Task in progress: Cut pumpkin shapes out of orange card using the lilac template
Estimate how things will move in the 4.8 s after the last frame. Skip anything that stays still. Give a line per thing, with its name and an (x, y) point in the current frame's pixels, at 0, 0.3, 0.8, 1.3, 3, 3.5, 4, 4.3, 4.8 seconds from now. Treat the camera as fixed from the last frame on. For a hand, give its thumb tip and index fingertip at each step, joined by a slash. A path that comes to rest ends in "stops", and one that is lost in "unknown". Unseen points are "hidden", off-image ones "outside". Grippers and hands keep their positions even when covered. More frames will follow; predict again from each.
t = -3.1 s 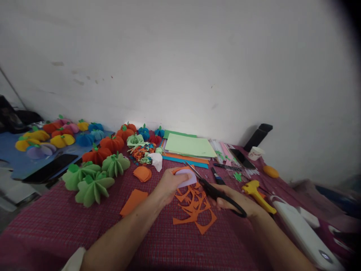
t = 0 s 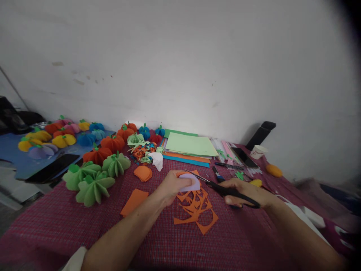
black-handled scissors: (222, 190) (225, 191) (223, 191) (222, 190) hidden hidden hidden (229, 188) (239, 186)
lilac paper template: (191, 183) (192, 185) (192, 186) (191, 185) (192, 187) stops
piece of orange card: (189, 175) (190, 177) (190, 178) (190, 178) (189, 179) stops
left hand: (195, 183)/(197, 181) (196, 186)/(198, 184) (197, 186)/(198, 184) (196, 186)/(197, 184) (198, 189)/(198, 187) (196, 190)/(199, 187) (196, 191)/(198, 190) (197, 195)/(199, 193) (195, 192)/(198, 190)
right hand: (226, 202)/(218, 200) (232, 206)/(215, 195) (228, 202)/(213, 196) (228, 201)/(217, 199) unknown

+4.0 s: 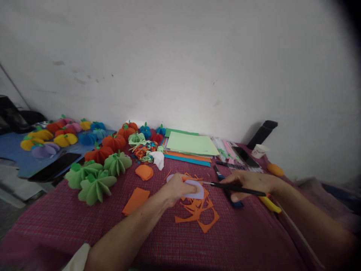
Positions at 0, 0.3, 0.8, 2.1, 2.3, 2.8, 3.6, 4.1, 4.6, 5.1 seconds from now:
black-handled scissors: hidden (231, 187) (241, 185) (202, 177) (208, 170) (208, 160) (201, 163) (219, 188) (222, 206) (220, 205)
lilac paper template: (194, 190) (194, 192) (193, 189) (194, 191) (194, 181) (187, 164) (181, 168) (179, 170) (182, 172) (181, 172)
piece of orange card: (191, 181) (192, 183) (192, 181) (192, 183) (191, 175) (187, 157) (181, 161) (180, 162) (184, 164) (183, 165)
left hand: (197, 190)/(200, 189) (198, 194)/(201, 192) (197, 191)/(199, 189) (199, 193)/(196, 195) (201, 184)/(199, 179) (189, 164)/(189, 159) (184, 162)/(182, 161) (183, 161)/(181, 161) (186, 164)/(184, 164) (186, 164)/(184, 164)

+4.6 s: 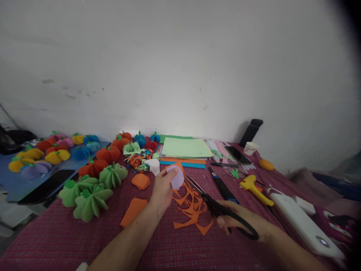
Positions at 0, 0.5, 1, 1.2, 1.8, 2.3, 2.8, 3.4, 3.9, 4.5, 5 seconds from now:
black-handled scissors: (215, 206) (213, 205) (202, 195) (199, 191) (197, 190) (198, 190) (204, 192) (205, 191) (209, 192) stops
lilac paper template: (176, 177) (175, 177) (180, 181) (180, 182) (180, 182) (181, 183) (182, 184) (182, 184) (183, 186) (185, 188) (186, 190)
piece of orange card: (177, 169) (177, 170) (179, 174) (179, 174) (179, 175) (180, 175) (182, 176) (182, 176) (184, 178) (186, 180) (186, 182)
left hand: (179, 169)/(177, 170) (179, 169)/(178, 170) (184, 173)/(182, 173) (184, 174)/(183, 174) (185, 174)/(184, 175) (185, 174)/(184, 175) (187, 176)/(185, 176) (187, 176)/(186, 177) (189, 179)/(188, 179) (192, 182)/(191, 182) (192, 183)/(191, 183)
right hand: (217, 222)/(215, 221) (215, 219)/(213, 217) (201, 207)/(199, 205) (198, 205)/(195, 202) (197, 203)/(197, 204) (198, 203)/(199, 203) (203, 203)/(203, 203) (203, 202)/(206, 205) (209, 203)/(211, 206) (212, 207)/(206, 203) (210, 206)/(209, 206)

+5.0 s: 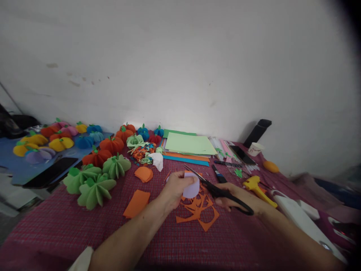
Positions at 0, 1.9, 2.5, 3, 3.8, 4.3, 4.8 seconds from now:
black-handled scissors: (215, 190) (226, 188) (227, 188) (222, 176) (211, 172) (210, 174) (201, 186)
lilac paper template: (191, 186) (193, 192) (194, 192) (192, 189) (188, 176) (189, 178) (182, 173)
left hand: (198, 179)/(196, 180) (204, 187)/(200, 187) (204, 189)/(202, 188) (200, 184)/(198, 184) (192, 170)/(190, 171) (193, 172)/(191, 173) (185, 165)/(184, 168)
right hand: (216, 203)/(214, 204) (228, 202)/(219, 198) (228, 201)/(220, 199) (222, 185)/(220, 185) (205, 179)/(206, 172) (208, 183)/(204, 176) (201, 192)/(194, 189)

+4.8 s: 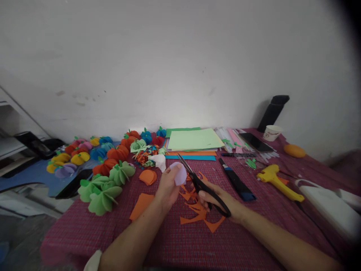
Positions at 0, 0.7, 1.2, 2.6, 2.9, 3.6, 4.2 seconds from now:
black-handled scissors: (200, 186) (199, 187) (199, 186) (199, 186) (203, 178) stops
lilac paper template: (179, 173) (180, 174) (179, 174) (180, 174) (179, 174) (169, 168) (146, 176)
left hand: (182, 165)/(181, 168) (183, 166)/(182, 169) (182, 166)/(181, 169) (182, 167)/(181, 168) (182, 165)/(181, 168) (171, 162)/(170, 161) (144, 170)/(143, 169)
right hand: (199, 193)/(193, 189) (198, 194)/(192, 189) (198, 194)/(193, 190) (198, 194)/(193, 193) (201, 183)/(201, 188) (201, 186)/(200, 183) (203, 186)/(199, 178)

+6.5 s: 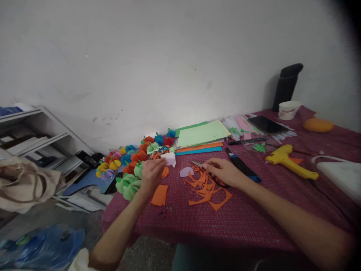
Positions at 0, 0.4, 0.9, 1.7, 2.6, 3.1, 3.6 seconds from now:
lilac paper template: (167, 161) (205, 184) (207, 183) (208, 185) stops
left hand: (164, 168)/(167, 163) (186, 186)/(192, 178) (159, 176)/(159, 167) (160, 172)/(170, 166) (164, 169)/(171, 167) (158, 175)/(161, 174) (160, 199)/(156, 192)
right hand: (204, 165)/(204, 170) (200, 174)/(201, 176) (199, 174)/(202, 176) (200, 177)/(202, 178) (200, 178)/(202, 178) stops

